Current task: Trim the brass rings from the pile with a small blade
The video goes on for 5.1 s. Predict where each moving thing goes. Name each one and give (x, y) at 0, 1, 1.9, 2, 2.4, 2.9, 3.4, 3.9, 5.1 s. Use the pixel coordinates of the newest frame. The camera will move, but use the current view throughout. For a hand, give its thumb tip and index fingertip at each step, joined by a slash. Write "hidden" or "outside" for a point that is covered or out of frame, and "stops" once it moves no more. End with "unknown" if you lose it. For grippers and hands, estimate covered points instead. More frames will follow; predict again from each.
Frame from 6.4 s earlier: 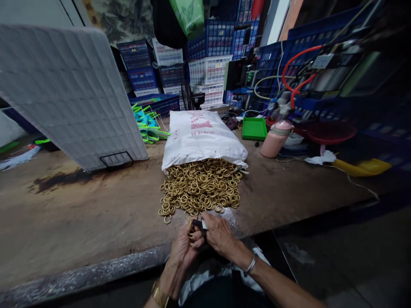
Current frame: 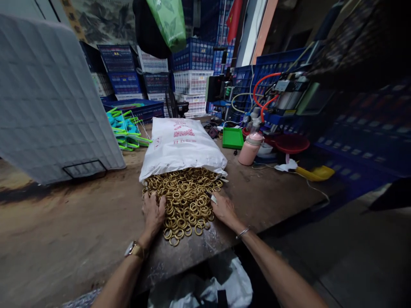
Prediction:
small blade with white-wrapped handle: (213, 198) (216, 226) (204, 251) (203, 253) (198, 264) (204, 236) (194, 235) (196, 237) (200, 240)
brass ring: hidden hidden (192, 261) (193, 262) (188, 265) (189, 265) (180, 278) hidden hidden
left hand: (162, 197)/(159, 192) (196, 236)/(195, 227) (193, 261)/(196, 273) (192, 264)/(195, 272) (193, 264)/(195, 273) (192, 266)/(196, 274) (181, 254)/(185, 265) (180, 245)/(183, 248) (191, 247)/(192, 254)
right hand: (213, 200)/(211, 198) (208, 223)/(207, 226) (193, 251)/(196, 258) (194, 251)/(196, 261) (204, 271)/(197, 270) (208, 243)/(202, 239) (204, 236)/(199, 232) (208, 241)/(199, 234) (189, 242)/(194, 247)

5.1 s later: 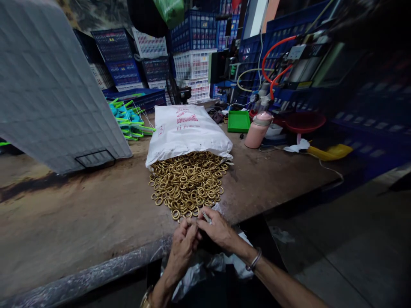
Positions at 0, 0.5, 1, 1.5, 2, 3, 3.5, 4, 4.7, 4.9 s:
small blade with white-wrapped handle: (206, 217) (209, 218) (197, 226) (190, 204) (194, 204) (202, 212) (196, 216) (194, 224) (175, 214) (174, 214)
brass ring: hidden hidden hidden (177, 252) (178, 234) hidden hidden hidden (155, 259) (154, 258)
brass ring: (195, 222) (198, 225) (189, 227) (183, 232) (174, 216) hidden hidden hidden hidden hidden
brass ring: hidden hidden hidden hidden hidden (189, 223) (186, 222) (184, 224) (159, 237) (157, 244)
left hand: (197, 223)/(199, 230) (194, 224)/(197, 232) (192, 226)/(195, 237) (180, 229)/(185, 232) (179, 216)/(182, 219) (185, 219)/(188, 224) (186, 221)/(189, 234) (187, 223)/(188, 226) (157, 236)/(161, 232) (156, 236)/(161, 232)
right hand: (195, 219)/(201, 223) (203, 215)/(204, 223) (207, 232)/(198, 223) (197, 208)/(191, 204) (198, 206)/(194, 204) (195, 209)/(196, 218) (189, 214)/(193, 223) (201, 230)/(192, 227) (181, 218)/(181, 213) (181, 218)/(180, 213)

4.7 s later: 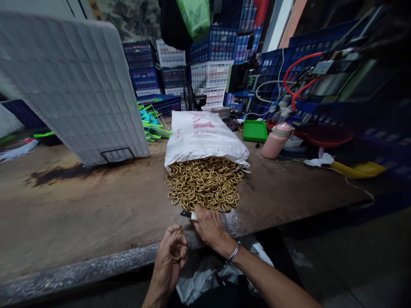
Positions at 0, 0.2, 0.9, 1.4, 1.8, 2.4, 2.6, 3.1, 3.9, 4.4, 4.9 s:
small blade with white-wrapped handle: (190, 215) (189, 214) (208, 216) (210, 215) (208, 220) (217, 210) (221, 220) (219, 220) (217, 222) (212, 229) (209, 230)
brass ring: (176, 253) (174, 253) hidden hidden hidden hidden (189, 243) (192, 245) hidden hidden hidden
brass ring: hidden hidden (198, 220) (202, 217) (200, 217) (201, 222) (191, 226) hidden hidden hidden hidden
brass ring: hidden hidden hidden hidden hidden (216, 231) (216, 231) (214, 227) (205, 226) (204, 226) (200, 227)
left hand: (178, 232)/(180, 229) (177, 231)/(180, 229) (197, 219)/(197, 227) (203, 217)/(204, 228) (202, 217)/(201, 223) (198, 222)/(198, 232) (190, 221)/(193, 227) (197, 226)/(196, 228) (206, 228)/(207, 236) (204, 226)/(205, 236) (204, 229)/(204, 238)
right hand: (196, 220)/(196, 214) (196, 220)/(195, 214) (202, 214)/(203, 221) (202, 213)/(205, 222) (213, 223)/(207, 222) (222, 216)/(217, 215) (217, 224)/(219, 222) (219, 225)/(218, 227) (208, 221)/(211, 231) (214, 232)/(210, 233) (217, 237)/(208, 234)

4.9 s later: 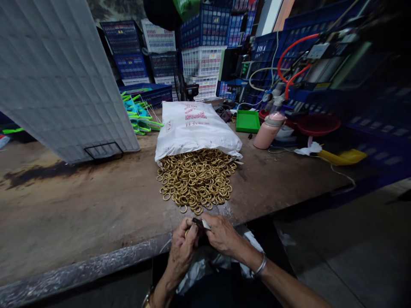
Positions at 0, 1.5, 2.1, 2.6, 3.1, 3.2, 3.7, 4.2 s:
small blade with white-wrapped handle: (202, 223) (209, 206) (207, 210) (206, 207) (201, 216) (201, 216) (207, 206) (202, 210)
brass ring: hidden hidden (198, 214) (197, 213) (193, 213) (193, 214) (189, 221) (184, 233)
left hand: (196, 224)/(196, 232) (198, 247)/(194, 249) (196, 212)/(196, 213) (197, 213)/(198, 222) (197, 212)/(197, 218) (197, 214)/(197, 219) (187, 219)/(189, 221) (186, 216)/(188, 219)
right hand: (210, 230)/(201, 227) (204, 204)/(205, 209) (200, 209)/(200, 212) (199, 205)/(201, 213) (209, 222)/(200, 218) (209, 221)/(200, 217) (206, 208)/(204, 207) (206, 213)/(203, 210)

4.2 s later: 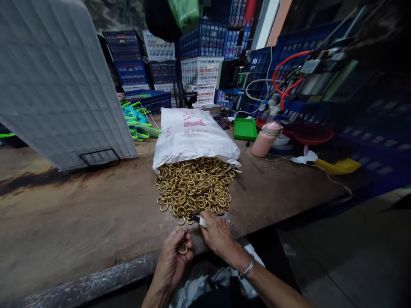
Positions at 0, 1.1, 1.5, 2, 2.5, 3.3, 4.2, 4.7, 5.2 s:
small blade with white-wrapped handle: (200, 221) (204, 221) (203, 221) (207, 217) (206, 219) (201, 226) (205, 199) (204, 197) (209, 208)
brass ring: hidden hidden (194, 223) (195, 223) (195, 223) (192, 225) (190, 232) (188, 238) hidden
left hand: (184, 229)/(186, 232) (189, 226)/(188, 227) (197, 225)/(198, 232) (198, 227)/(202, 234) (196, 226)/(199, 238) (195, 224)/(195, 233) (188, 227)/(193, 234) (187, 224)/(188, 228) (198, 215)/(199, 216)
right hand: (205, 224)/(201, 221) (209, 225)/(206, 224) (201, 223)/(202, 227) (199, 220)/(200, 226) (197, 219)/(200, 225) (207, 232)/(200, 230) (209, 204)/(207, 202) (208, 200)/(206, 199) (201, 207)/(202, 213)

